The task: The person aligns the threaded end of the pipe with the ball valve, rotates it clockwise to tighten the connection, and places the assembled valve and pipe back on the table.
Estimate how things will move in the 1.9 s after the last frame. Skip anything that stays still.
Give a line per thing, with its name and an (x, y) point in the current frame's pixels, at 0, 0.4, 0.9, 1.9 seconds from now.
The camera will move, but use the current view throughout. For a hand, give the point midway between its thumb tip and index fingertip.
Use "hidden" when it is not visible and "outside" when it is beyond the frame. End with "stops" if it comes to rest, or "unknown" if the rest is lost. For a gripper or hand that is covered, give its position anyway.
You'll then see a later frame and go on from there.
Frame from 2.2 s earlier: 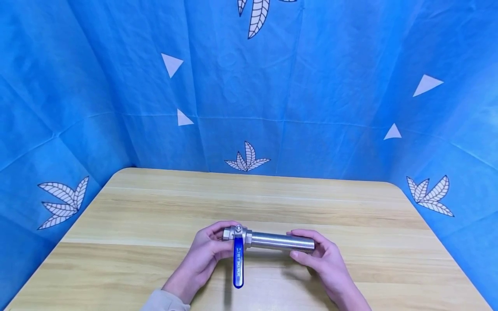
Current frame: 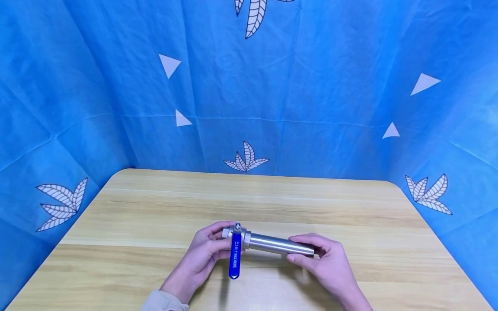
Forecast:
stainless steel pipe: (282, 246) (284, 249) (285, 248) (286, 236)

